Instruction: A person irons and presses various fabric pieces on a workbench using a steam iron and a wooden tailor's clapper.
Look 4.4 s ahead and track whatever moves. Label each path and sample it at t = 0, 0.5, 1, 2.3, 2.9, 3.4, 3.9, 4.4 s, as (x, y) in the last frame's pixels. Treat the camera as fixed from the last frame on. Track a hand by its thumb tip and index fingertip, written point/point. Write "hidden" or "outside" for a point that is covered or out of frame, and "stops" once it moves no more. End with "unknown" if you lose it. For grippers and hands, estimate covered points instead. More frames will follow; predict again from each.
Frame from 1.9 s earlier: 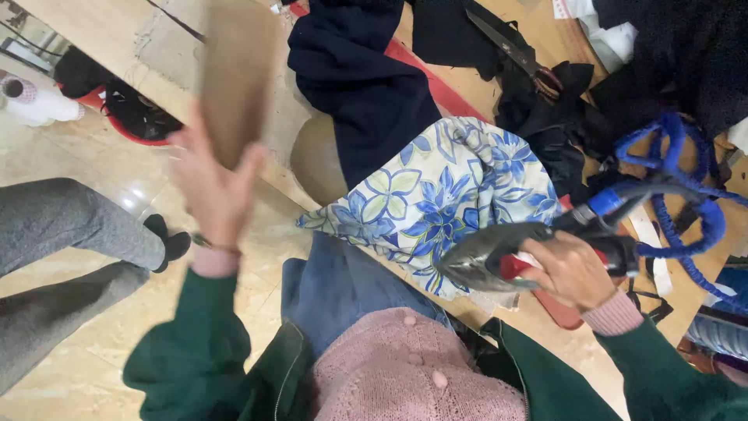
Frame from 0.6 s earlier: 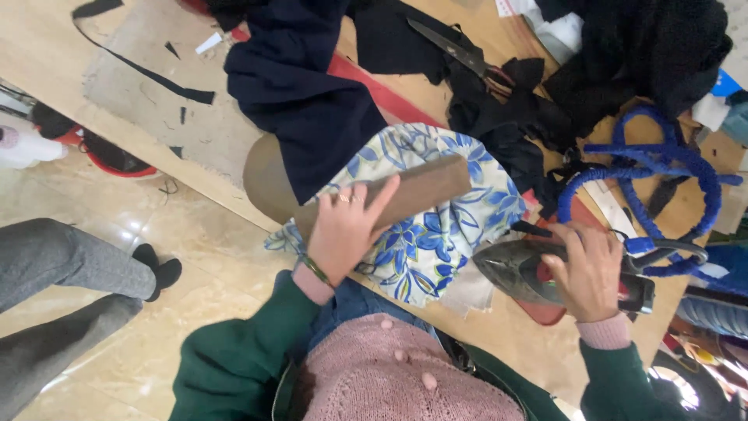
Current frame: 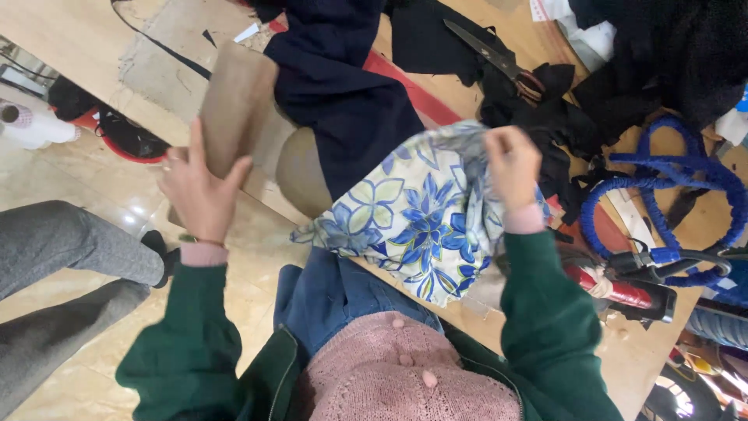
wooden tailor's clapper: (224, 131) (200, 93) (195, 98) stops
blue floral press cloth: (415, 210) (575, 131) (545, 133) stops
navy blue garment: (339, 82) (339, 82) (339, 82) (374, 113) (354, 87) (359, 98) (358, 99) (348, 110)
left hand: (252, 159)/(201, 120) (227, 111)/(174, 72) (282, 101)/(289, 112) outside (384, 236)/(387, 194) (370, 245)/(368, 211) (323, 150)/(310, 138) (321, 159)/(310, 151)
right hand: (490, 136)/(489, 136) (661, 100)/(657, 92) (410, 201)/(390, 181) (459, 109)/(441, 94) (429, 168)/(448, 147) (429, 185)/(446, 172) (431, 196)/(428, 167) (422, 206)/(426, 178)

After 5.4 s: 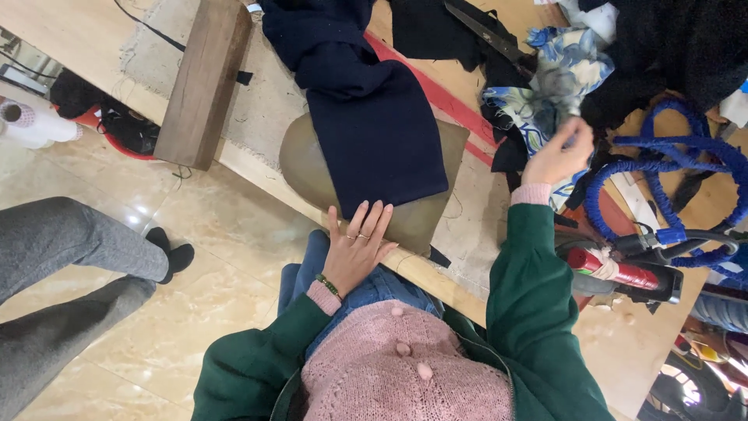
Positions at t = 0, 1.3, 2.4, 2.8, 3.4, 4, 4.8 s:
steam iron with red handle: (602, 269) (602, 269) (602, 269) (579, 268) (493, 278) (405, 211) (421, 232)
blue floral press cloth: (554, 103) (469, 271) (396, 173) (398, 150) stops
left hand: (397, 241)/(391, 207) (414, 280)/(409, 287) (367, 251)/(365, 239) (402, 249)/(390, 207) (288, 183)/(270, 145) (232, 74)/(177, 45) (238, 81)/(180, 39)
right hand: (571, 121)/(569, 120) (571, 247)/(552, 245) (373, 103)/(347, 60) (567, 276)/(582, 226) (494, 265)/(516, 245) (396, 204)/(435, 195) (408, 231)/(439, 226)

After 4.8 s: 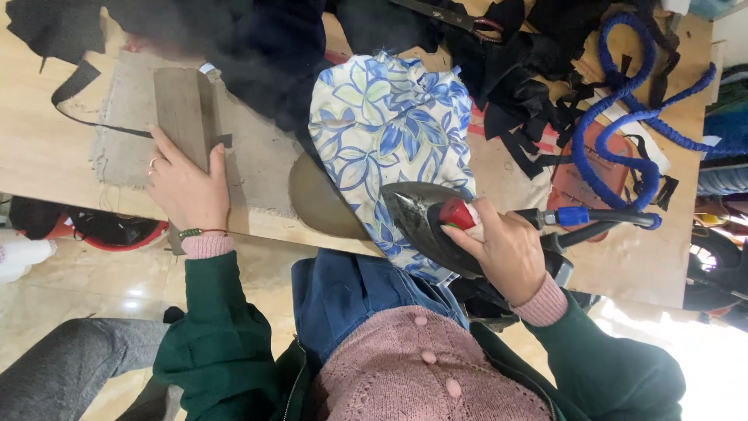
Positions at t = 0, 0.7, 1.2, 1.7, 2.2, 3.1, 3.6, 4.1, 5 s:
wooden tailor's clapper: (189, 156) (191, 158) (195, 160) (377, 208) (407, 198) (380, 202) (188, 164) (185, 171) (185, 171)
steam iron with red handle: (467, 232) (461, 224) (477, 234) (539, 236) (599, 201) (617, 192) stops
blue floral press cloth: (390, 150) (390, 150) (390, 150) (390, 150) (390, 150) (390, 150) (413, 177) (577, 64) (583, 72)
left hand: (222, 150)/(154, 132) (223, 150)/(155, 130) (228, 164)/(166, 123) (402, 216)/(354, 182) (428, 187)/(401, 158) (400, 204)/(354, 177) (215, 155)/(171, 129) (249, 162)/(207, 137) (320, 180)/(291, 166)
right hand: (447, 232)/(474, 216) (441, 226)/(467, 210) (460, 237)/(481, 218) (522, 244)/(544, 221) (584, 193)/(606, 172) (452, 174)/(451, 145) (421, 73)/(407, 63) (626, 67)/(651, 21) (453, 177)/(446, 147)

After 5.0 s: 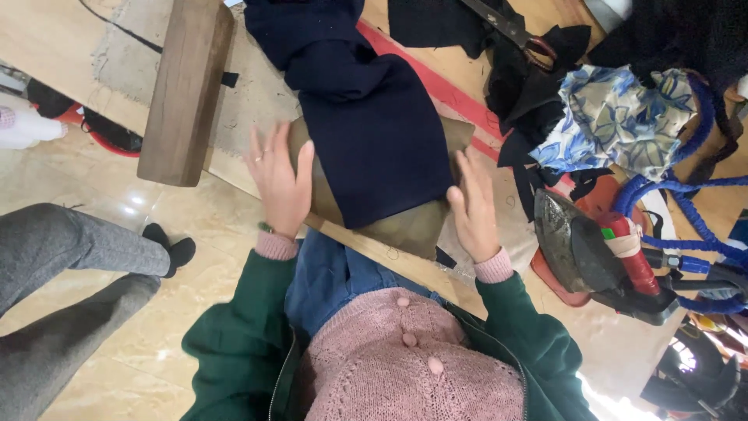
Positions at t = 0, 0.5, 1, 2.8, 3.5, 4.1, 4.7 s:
navy blue garment: (356, 99) (323, 83) (332, 79) (478, 32) (380, 42) (402, 76) (397, 80)
left hand: (313, 144)/(289, 121) (266, 110)/(269, 115) (367, 188)/(374, 185) outside (330, 152)/(333, 116) (368, 150)/(376, 165) (388, 118)/(356, 84)
right hand: (449, 187)/(454, 155) (468, 110)/(473, 93) outside outside (354, 220)/(385, 160) (380, 315)/(342, 277) (448, 62)/(453, 60)

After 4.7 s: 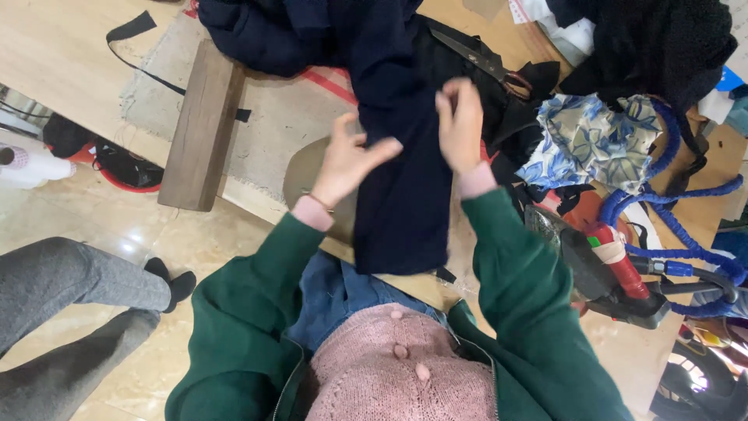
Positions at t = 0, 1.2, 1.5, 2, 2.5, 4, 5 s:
steam iron with red handle: (602, 269) (602, 269) (602, 269) (602, 269) (602, 269) (488, 251) (455, 244)
navy blue garment: (395, 111) (381, 95) (381, 95) (381, 95) (381, 100) (381, 109) (384, 114)
left hand: (389, 143)/(360, 116) (392, 215)/(403, 192) (380, 219)/(393, 202) (371, 228)/(377, 213) (413, 200)/(408, 188) (399, 200)/(403, 179) (397, 190)/(397, 182)
right hand: (439, 95)/(443, 93) (449, 199)/(443, 181) (449, 205)/(452, 181) (443, 217)/(442, 198) (442, 200)/(450, 178) (470, 245)/(492, 226) (435, 245)/(454, 226)

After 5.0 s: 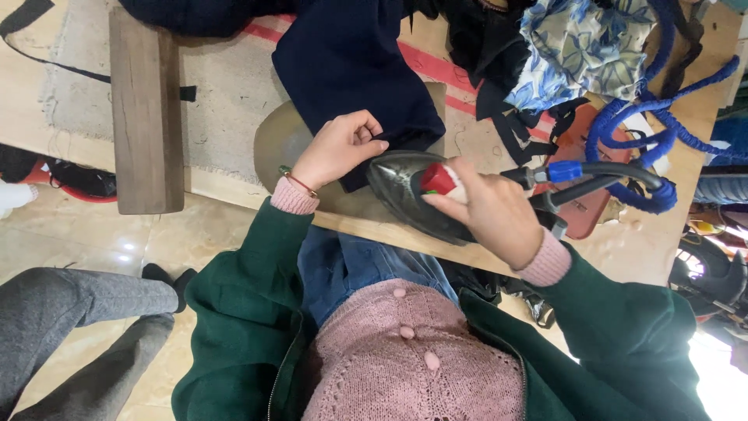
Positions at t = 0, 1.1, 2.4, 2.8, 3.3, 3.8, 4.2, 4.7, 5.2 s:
steam iron with red handle: (456, 196) (480, 183) (592, 191) (602, 193) stops
navy blue garment: (348, 61) (344, 59) (341, 52) (346, 31) (379, 78) (370, 76) (355, 62) stops
left hand: (381, 147)/(379, 138) (384, 143)/(385, 134) (425, 144)/(442, 129) (444, 36)/(439, 47) (354, 161)/(336, 161) (330, 73)/(324, 77) (301, 94)/(292, 75) (369, 176)/(365, 132) (389, 167)/(385, 127)
right hand: (433, 199)/(449, 174) (456, 188)/(481, 162) (605, 150)/(614, 152) (417, 118)/(426, 81) (457, 149)/(458, 136) (413, 85)/(417, 95) (414, 33)/(423, 39) (417, 155)/(398, 117) (438, 175)/(433, 154)

